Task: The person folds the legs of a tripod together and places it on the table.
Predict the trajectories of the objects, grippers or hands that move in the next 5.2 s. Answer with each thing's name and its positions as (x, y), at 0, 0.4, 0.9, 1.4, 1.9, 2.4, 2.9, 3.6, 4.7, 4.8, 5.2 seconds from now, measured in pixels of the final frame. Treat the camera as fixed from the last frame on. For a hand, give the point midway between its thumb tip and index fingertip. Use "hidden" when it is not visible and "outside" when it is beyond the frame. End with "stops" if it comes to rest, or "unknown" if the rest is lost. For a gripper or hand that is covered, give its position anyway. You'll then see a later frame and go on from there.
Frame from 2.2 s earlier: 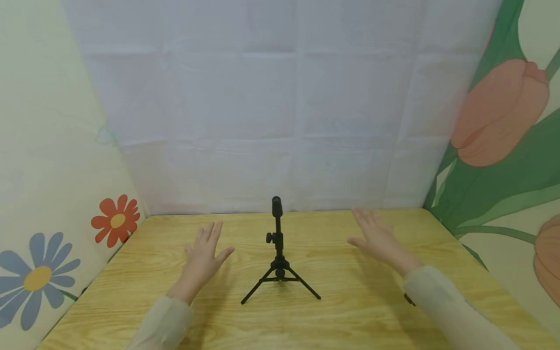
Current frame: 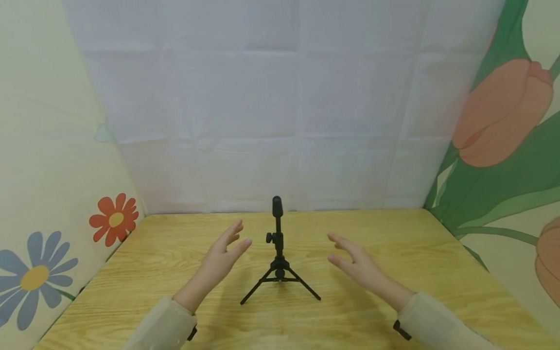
left hand: (236, 228) (241, 226) (250, 223) (257, 220) (264, 210) (266, 200) (269, 199) (269, 199) (272, 210) (271, 213) (271, 220)
right hand: (319, 244) (312, 250) (306, 256) (299, 263) (294, 269) (287, 270) (283, 270) (284, 276) stops

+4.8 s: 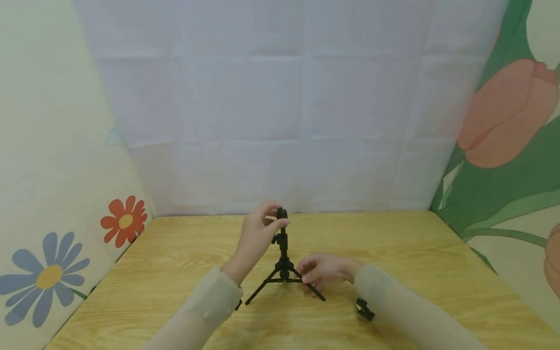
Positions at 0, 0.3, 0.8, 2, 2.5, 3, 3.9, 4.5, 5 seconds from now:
left hand: (277, 214) (277, 221) (277, 224) (276, 227) (275, 226) (274, 226) (277, 227) (280, 236) (279, 228)

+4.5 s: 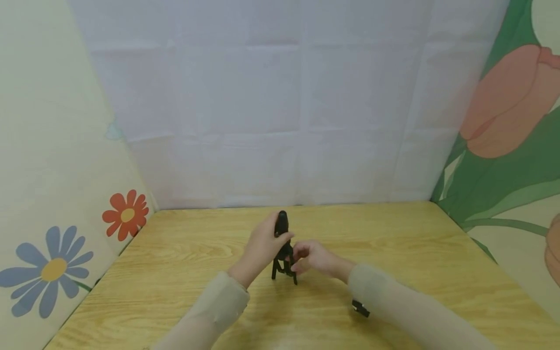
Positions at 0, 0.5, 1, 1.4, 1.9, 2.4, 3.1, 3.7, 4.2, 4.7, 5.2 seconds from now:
black mini tripod: (283, 250) (282, 246) (280, 240) (278, 238) (278, 239) (278, 239) (283, 244) (285, 245) (279, 242) stops
left hand: (280, 229) (278, 221) (275, 214) (271, 213) (270, 213) (271, 213) (282, 220) (283, 219) (272, 216) stops
right hand: (282, 265) (284, 258) (279, 266) (277, 271) (275, 271) (275, 273) (280, 276) stops

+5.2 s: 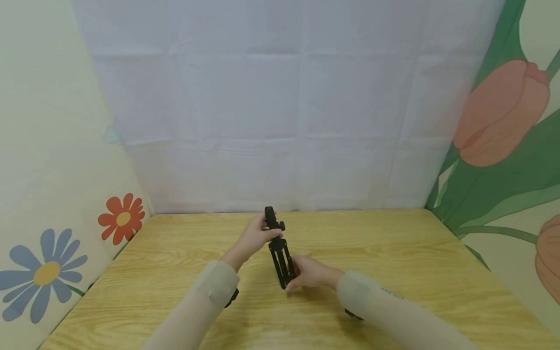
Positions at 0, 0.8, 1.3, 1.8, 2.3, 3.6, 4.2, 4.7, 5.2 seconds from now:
black mini tripod: (277, 246) (278, 248) (278, 247) (278, 250) (277, 251) (275, 252) (273, 253) (276, 255) (288, 254)
left hand: (270, 224) (269, 217) (269, 216) (270, 217) (267, 215) (263, 216) (259, 220) (255, 227) (253, 236)
right hand: (275, 281) (275, 285) (274, 285) (276, 278) (275, 280) (273, 284) (273, 282) (279, 281) (298, 270)

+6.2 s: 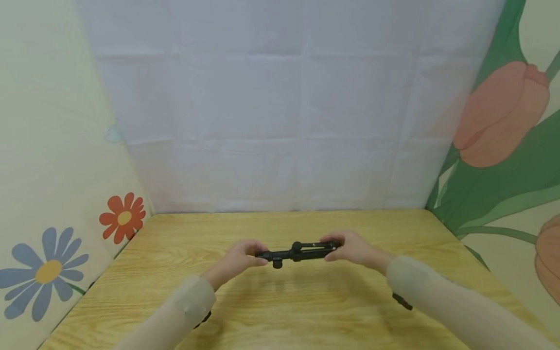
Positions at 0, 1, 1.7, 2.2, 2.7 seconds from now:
black mini tripod: (297, 253) (300, 261) (300, 264) (300, 264) hidden
left hand: (260, 257) (265, 266) stops
right hand: (312, 249) (315, 260) (313, 264) (313, 267) unknown

